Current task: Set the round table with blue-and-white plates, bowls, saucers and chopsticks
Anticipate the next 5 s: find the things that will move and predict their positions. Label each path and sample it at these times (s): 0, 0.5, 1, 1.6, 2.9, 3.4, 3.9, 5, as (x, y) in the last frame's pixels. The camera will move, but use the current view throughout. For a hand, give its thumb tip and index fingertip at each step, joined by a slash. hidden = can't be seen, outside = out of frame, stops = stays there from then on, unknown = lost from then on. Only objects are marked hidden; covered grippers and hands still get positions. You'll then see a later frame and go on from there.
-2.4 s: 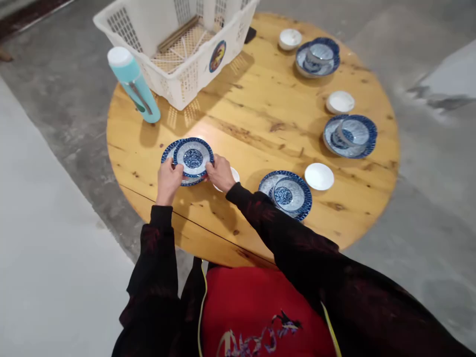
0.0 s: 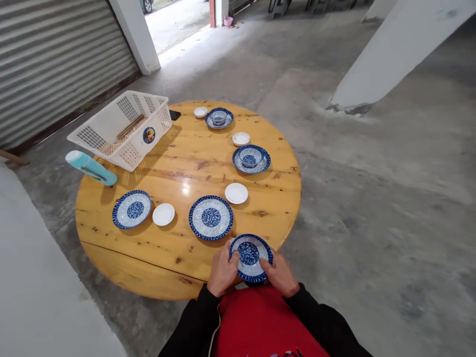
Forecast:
blue-and-white bowl: (251, 257) (305, 239) (339, 210) (279, 151) (253, 157) (252, 159) (285, 146) (304, 98)
left hand: (237, 250)/(240, 243) (291, 232)/(290, 230) (324, 208)/(323, 215) (267, 158)/(263, 163) (247, 160)/(238, 164) (246, 159)/(242, 159) (275, 147)/(268, 148) (297, 96)/(293, 104)
right hand: (261, 257)/(257, 255) (314, 239)/(308, 240) (345, 208)/(336, 212) (285, 147)/(285, 152) (258, 149)/(252, 149) (256, 153)/(249, 156) (287, 139)/(280, 146) (303, 95)/(299, 104)

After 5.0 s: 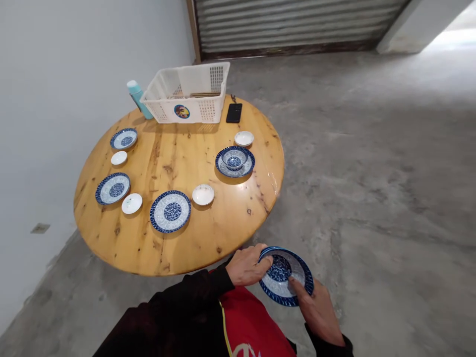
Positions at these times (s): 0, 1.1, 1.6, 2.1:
blue-and-white bowl: (285, 275) (244, 152) (238, 156) (237, 157)
left hand: (272, 258)/(271, 255) (230, 155)/(231, 159) (227, 159)/(227, 164) (227, 160)/(223, 160)
right hand: (289, 273)/(284, 270) (251, 148)/(251, 154) (246, 152)/(246, 155) (246, 153)/(242, 150)

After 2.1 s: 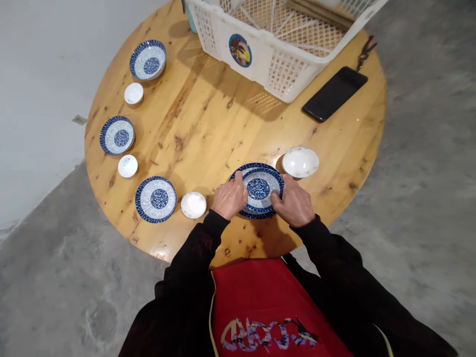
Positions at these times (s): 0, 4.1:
blue-and-white bowl: (260, 188) outside
left hand: (242, 187)/(240, 179) outside
right hand: (274, 192)/(277, 179) outside

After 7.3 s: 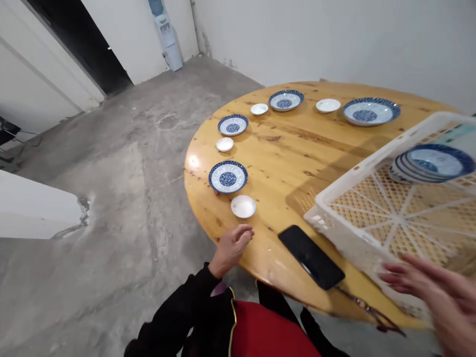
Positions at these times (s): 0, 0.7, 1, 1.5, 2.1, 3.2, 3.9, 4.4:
left hand: (249, 233)/(255, 231) (165, 264)/(174, 262) (157, 223)/(165, 225) (142, 185)/(148, 193) (155, 129)/(160, 135) (200, 73)/(201, 82) (251, 57)/(251, 66) (299, 45)/(297, 54)
right hand: (395, 265)/(389, 254) (177, 263)/(187, 260) (170, 223)/(174, 225) (165, 176)/(167, 179) (162, 141)/(165, 145) (205, 82)/(206, 83) (249, 62)/(249, 63) (280, 53)/(280, 61)

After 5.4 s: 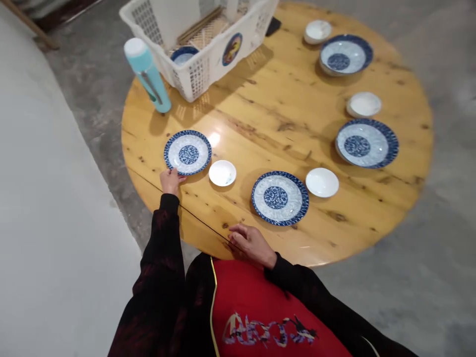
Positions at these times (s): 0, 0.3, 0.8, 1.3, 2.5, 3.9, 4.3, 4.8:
blue-and-white plate: (188, 153) (179, 148) (273, 194) (277, 198) (267, 218) (443, 253) (453, 197) (395, 154)
left hand: (178, 165)/(180, 170) (171, 165)/(172, 168) (251, 197)/(251, 204) (256, 196)/(255, 205) (255, 210)/(255, 205) (458, 248)/(446, 249) (465, 190)/(457, 197) (402, 157)/(410, 166)
right hand: (233, 235)/(228, 233) (246, 221)/(240, 219) (304, 202)/(299, 205) (305, 206)/(307, 216) (296, 226)/(290, 221) outside outside (464, 135)/(436, 142)

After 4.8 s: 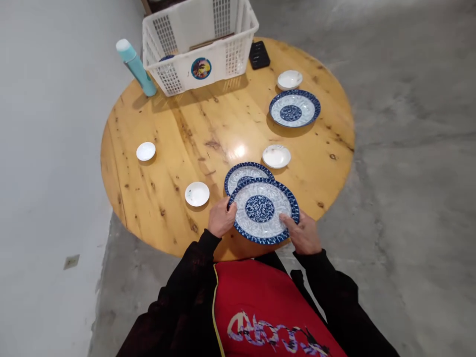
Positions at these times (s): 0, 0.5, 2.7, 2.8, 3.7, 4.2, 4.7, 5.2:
blue-and-white plate: (263, 210) (254, 189) (324, 211) (356, 208) (412, 142) (360, 101) (308, 99) (295, 108)
left hand: (233, 203)/(232, 211) (228, 188)/(230, 192) (301, 200)/(296, 197) (329, 199)/(321, 196) (376, 144)/(366, 149) (334, 110)/(333, 118) (296, 113)/(295, 119) (287, 120)/(285, 125)
right hand: (281, 213)/(280, 214) (270, 189)/(276, 187) (339, 213)/(332, 213) unknown

